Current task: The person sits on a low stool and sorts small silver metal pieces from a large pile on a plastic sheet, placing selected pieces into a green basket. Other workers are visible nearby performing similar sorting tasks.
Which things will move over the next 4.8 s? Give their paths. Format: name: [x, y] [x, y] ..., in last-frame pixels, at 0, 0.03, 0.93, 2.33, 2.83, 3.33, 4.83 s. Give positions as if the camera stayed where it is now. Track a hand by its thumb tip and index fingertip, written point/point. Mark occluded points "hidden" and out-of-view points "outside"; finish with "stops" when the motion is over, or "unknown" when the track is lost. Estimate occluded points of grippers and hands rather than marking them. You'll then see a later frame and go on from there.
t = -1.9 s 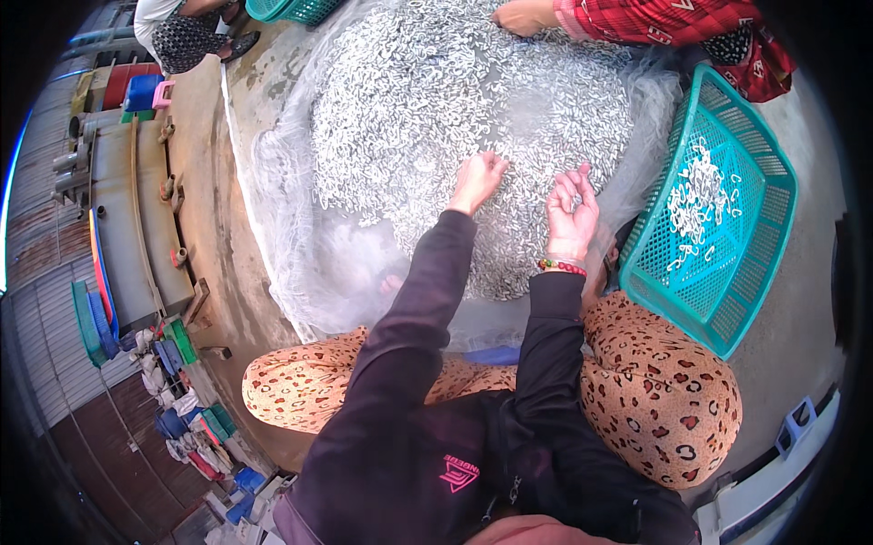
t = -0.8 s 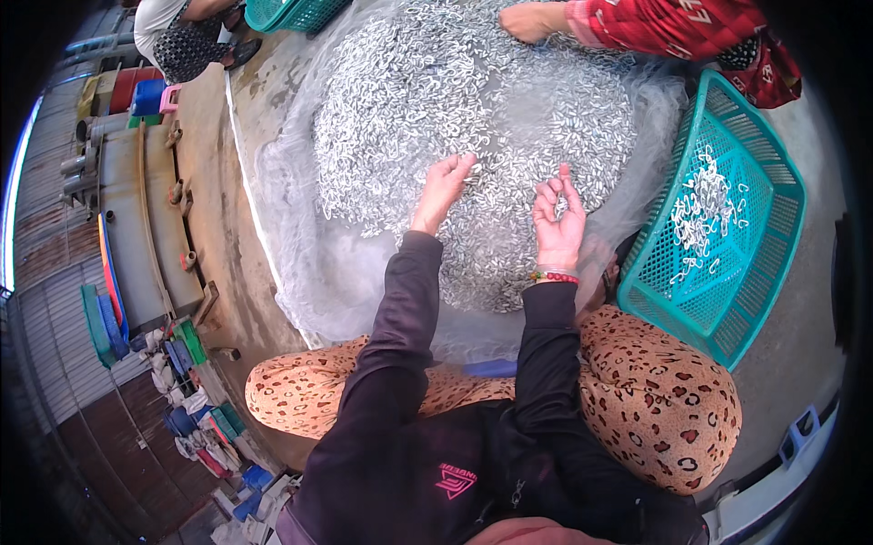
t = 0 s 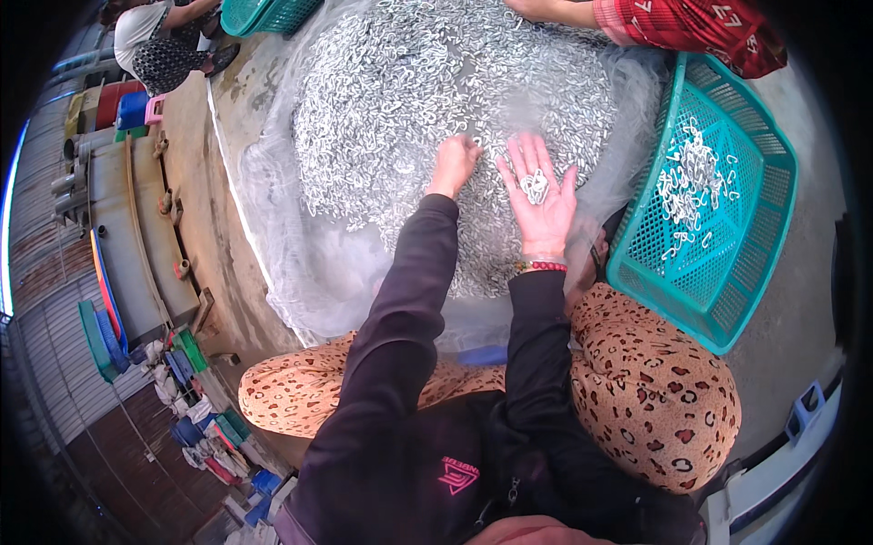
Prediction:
translucent white mesh sheet: [341, 248] [341, 248] [341, 248] [321, 232] [303, 245] [269, 262] [242, 266]
left hand: [478, 147]/[470, 143] [478, 146]/[471, 143] [310, 172]/[315, 170] [293, 197]/[280, 199] [295, 206]/[296, 208] [249, 241]/[252, 238] [258, 217]/[265, 215]
right hand: [575, 165]/[535, 137] [580, 166]/[535, 135] [712, 187]/[725, 201] [468, 137]/[470, 126] [433, 142]/[427, 133] [321, 214]/[314, 212] [263, 208]/[266, 202]

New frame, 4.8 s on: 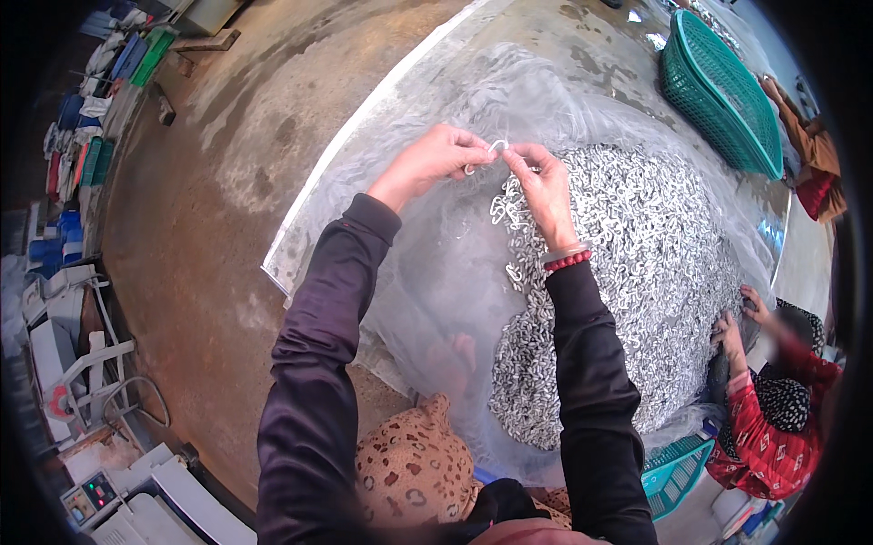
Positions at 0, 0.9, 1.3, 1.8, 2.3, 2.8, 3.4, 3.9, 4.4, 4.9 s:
translucent white mesh sheet: [457, 238] [457, 238] [457, 238] [457, 238] [457, 238] [457, 238] [461, 247] [466, 263] [456, 253] [461, 263]
silver metal S-hook: [494, 149] [511, 228] [516, 284] [524, 288] [528, 307] [545, 353] [527, 354] [474, 396] [511, 394] [535, 371]
left hand: [493, 156]/[488, 157] [519, 237]/[519, 220] [510, 289]/[515, 268] [514, 286]/[513, 276] [521, 315]/[528, 314] [528, 271]/[532, 255] [443, 111]/[438, 116] [471, 216]/[475, 200] [368, 102]/[363, 94] [492, 223]/[477, 205]
right hand: [506, 158]/[508, 153] [524, 232]/[522, 213] [530, 282]/[530, 273] [537, 287]/[537, 290] [531, 305]/[532, 310] [572, 291]/[563, 316] [553, 306]/[550, 324] [480, 346]/[480, 358] [532, 345]/[532, 360] [552, 326]/[551, 319]

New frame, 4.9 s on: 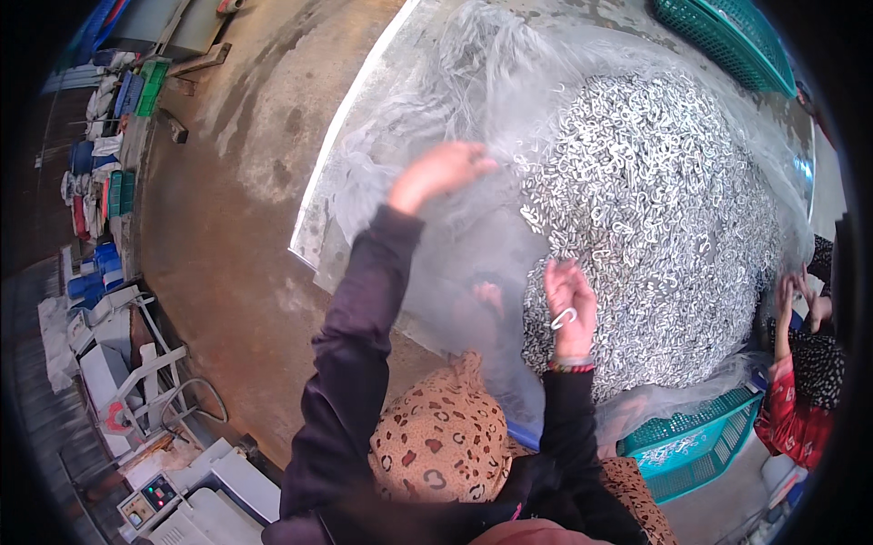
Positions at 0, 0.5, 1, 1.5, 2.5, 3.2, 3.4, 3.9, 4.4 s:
translucent white mesh sheet: [471, 211] [497, 224] [460, 212] [440, 195] [448, 173] [465, 201] [454, 200] [446, 197] [608, 411]
silver metal S-hook: [563, 317] [527, 326] [552, 324] [546, 246] hidden hidden hidden hidden hidden
silver metal S-hook: hidden hidden hidden hidden hidden [497, 158] [529, 126] hidden hidden
left hand: [494, 166]/[479, 152] [494, 181]/[493, 157] [395, 96]/[385, 68] [354, 51]/[355, 45] [343, 87]/[333, 77] [464, 105]/[458, 102] [456, 109]/[462, 103] [382, 84]/[396, 71] [517, 120]/[537, 104]
right hand: [577, 267]/[574, 260] [541, 274]/[540, 279] [568, 268]/[567, 281] [541, 198]/[550, 204] [540, 124]/[540, 123] [504, 150]/[494, 144] [538, 119]/[533, 112] [598, 128]/[593, 117] [590, 188]/[585, 188]

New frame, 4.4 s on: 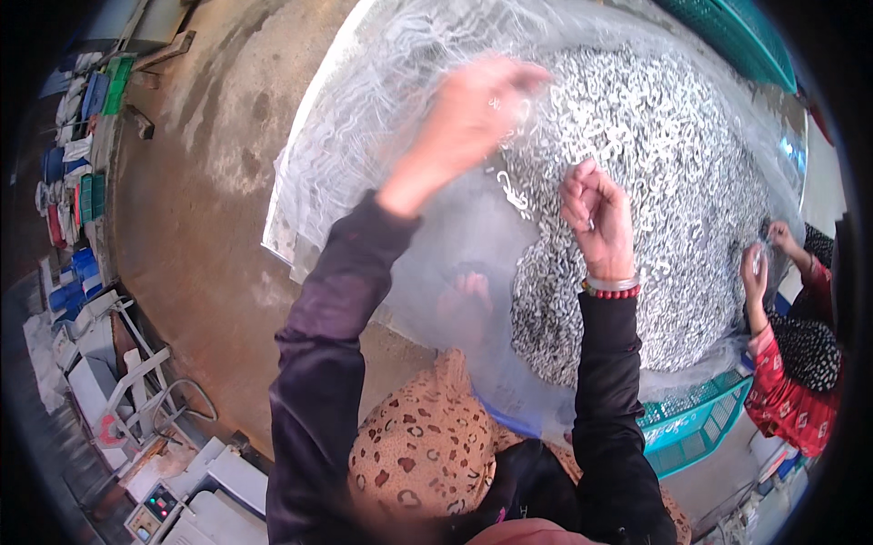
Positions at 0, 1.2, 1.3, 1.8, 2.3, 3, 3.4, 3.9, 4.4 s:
small bunch of silver hooks: hidden hidden hidden hidden hidden hidden hidden [639, 336] [659, 338]
left hand: [510, 101]/[533, 83] [664, 306]/[685, 290] [679, 316]/[709, 293] [650, 330]/[658, 318] [600, 271]/[606, 246] [622, 335]/[639, 299] [622, 336]/[647, 292] [635, 346]/[642, 329] [648, 370]/[655, 359]
right hand: [588, 176]/[583, 176] [662, 330]/[664, 310] [668, 346]/[678, 316] [644, 333]/[645, 306] [641, 325]/[641, 299] [650, 338]/[640, 316] [641, 334]/[634, 326] [646, 330]/[644, 324] [662, 340]/[668, 327]

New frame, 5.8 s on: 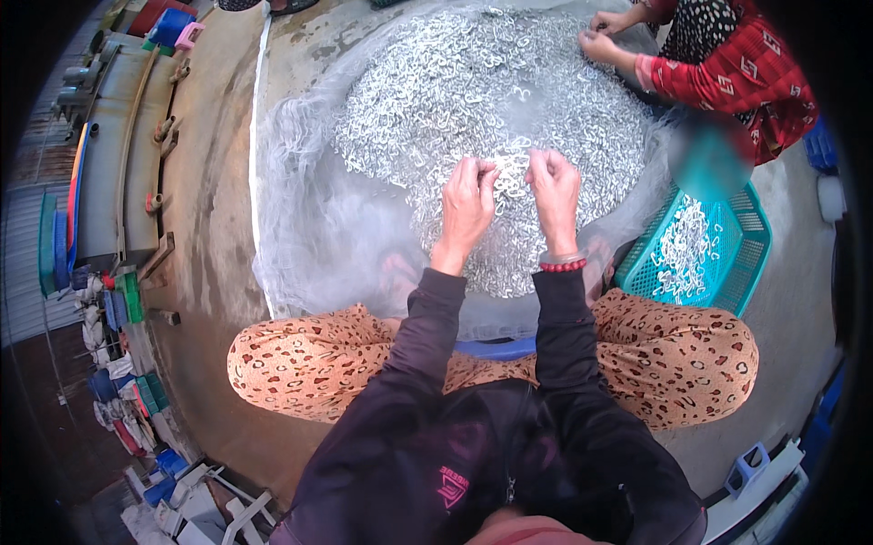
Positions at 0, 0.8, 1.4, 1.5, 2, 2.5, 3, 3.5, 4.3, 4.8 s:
small bunch of silver hooks: [532, 169] [589, 174] hidden hidden hidden hidden [565, 198] [560, 196] [551, 192] [532, 200]
few silver metal hooks: hidden hidden hidden hidden hidden hidden [485, 187] [475, 189] [455, 191] [455, 189]
left hand: [493, 170]/[487, 167] [441, 161]/[444, 151] [462, 199]/[456, 195] [462, 196]/[455, 193] [484, 197]/[476, 192] [490, 187]/[486, 187] [495, 193]/[486, 185] [478, 185]/[473, 187] [478, 174]/[478, 175] [465, 168]/[471, 179]
right hand: [531, 151]/[530, 174] [600, 168]/[596, 167] [513, 205]/[511, 199] [508, 214]/[508, 207] [529, 189]/[529, 196] [532, 184]/[529, 186] [564, 181]/[563, 180] [524, 200]/[523, 196] [564, 182]/[559, 184] [524, 182]/[516, 183]

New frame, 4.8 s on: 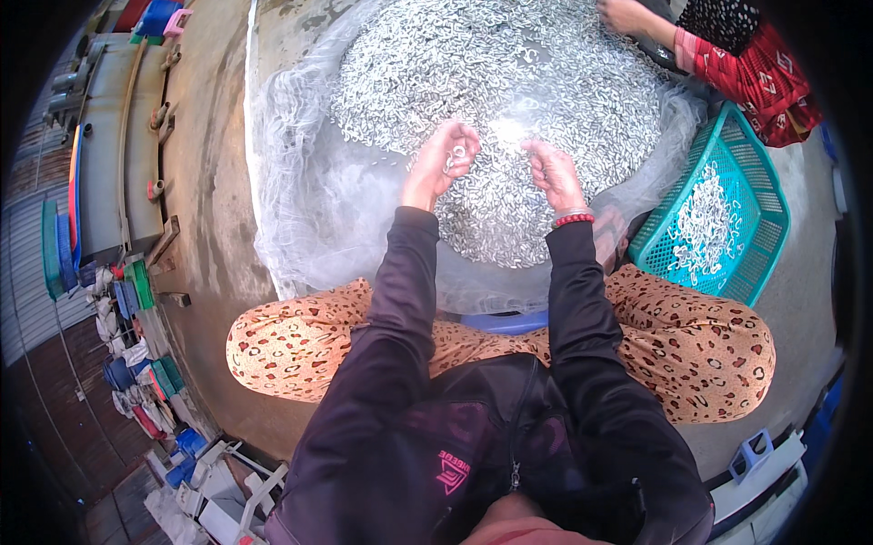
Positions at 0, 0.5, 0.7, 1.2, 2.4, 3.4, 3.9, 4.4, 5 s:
small bunch of silver hooks: [540, 166] [542, 161] [542, 158] [569, 142] hidden hidden [515, 131] [542, 114] [543, 104]
few silver metal hooks: [457, 155] [436, 157] [427, 158] hidden [484, 144] [429, 140] [491, 132] [480, 127] [475, 130]
left hand: [467, 133]/[474, 144] [455, 142]/[458, 157] [416, 118]/[423, 142] [473, 157]/[464, 150] [499, 126]/[499, 139] [418, 114]/[426, 134] [496, 124]/[503, 121] [496, 126]/[488, 124] [488, 122]/[480, 126]
right hand: [532, 146]/[523, 148] [493, 156]/[494, 153] [537, 140]/[528, 137] [556, 123]/[551, 123] [535, 116]/[533, 124] [528, 138]/[533, 136] [519, 123]/[511, 115] [529, 110]/[528, 93] [524, 105]/[531, 94]

